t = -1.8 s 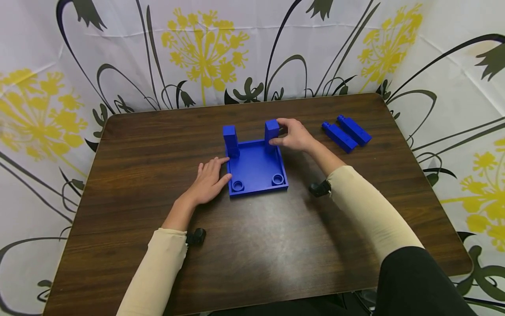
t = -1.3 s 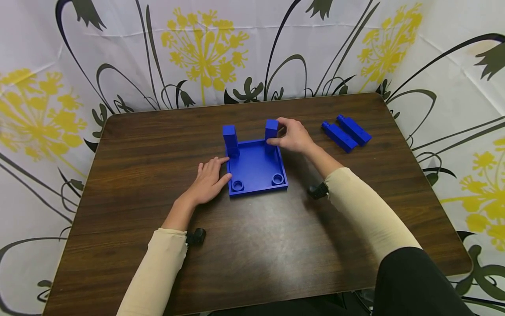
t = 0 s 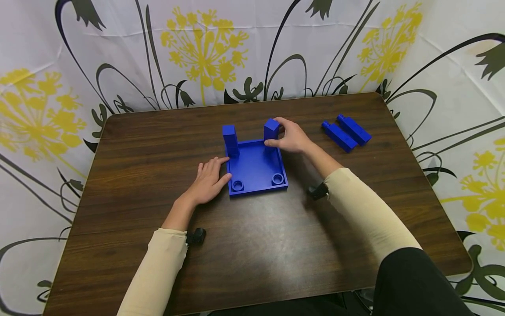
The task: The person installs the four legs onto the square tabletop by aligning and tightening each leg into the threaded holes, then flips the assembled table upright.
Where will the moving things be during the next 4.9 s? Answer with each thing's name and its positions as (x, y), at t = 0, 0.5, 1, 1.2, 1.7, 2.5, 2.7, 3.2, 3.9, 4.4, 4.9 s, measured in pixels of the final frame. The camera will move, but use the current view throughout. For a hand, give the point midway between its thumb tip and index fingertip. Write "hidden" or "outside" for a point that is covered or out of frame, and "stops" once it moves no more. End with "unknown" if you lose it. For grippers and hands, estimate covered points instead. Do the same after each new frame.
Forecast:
right hand: (258, 134) (259, 136) (260, 136) (260, 136) (260, 136) (261, 135) (261, 135) (261, 135) (263, 137) (311, 128) (328, 135)

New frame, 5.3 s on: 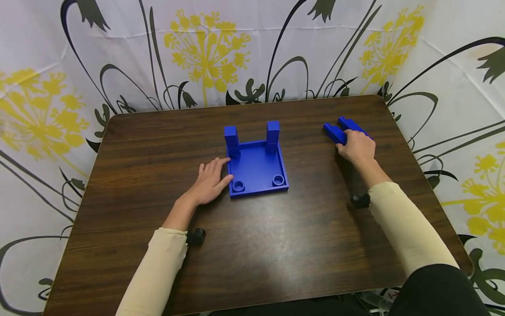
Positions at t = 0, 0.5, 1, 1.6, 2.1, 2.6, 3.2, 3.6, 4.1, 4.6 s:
blue square table leg: (341, 138) (341, 138) (338, 135) (325, 127) (305, 135) (273, 154) (238, 169) (236, 175) stops
right hand: (330, 138) (330, 139) (328, 136) (315, 124) (294, 132) (262, 150) (227, 165) (225, 172) stops

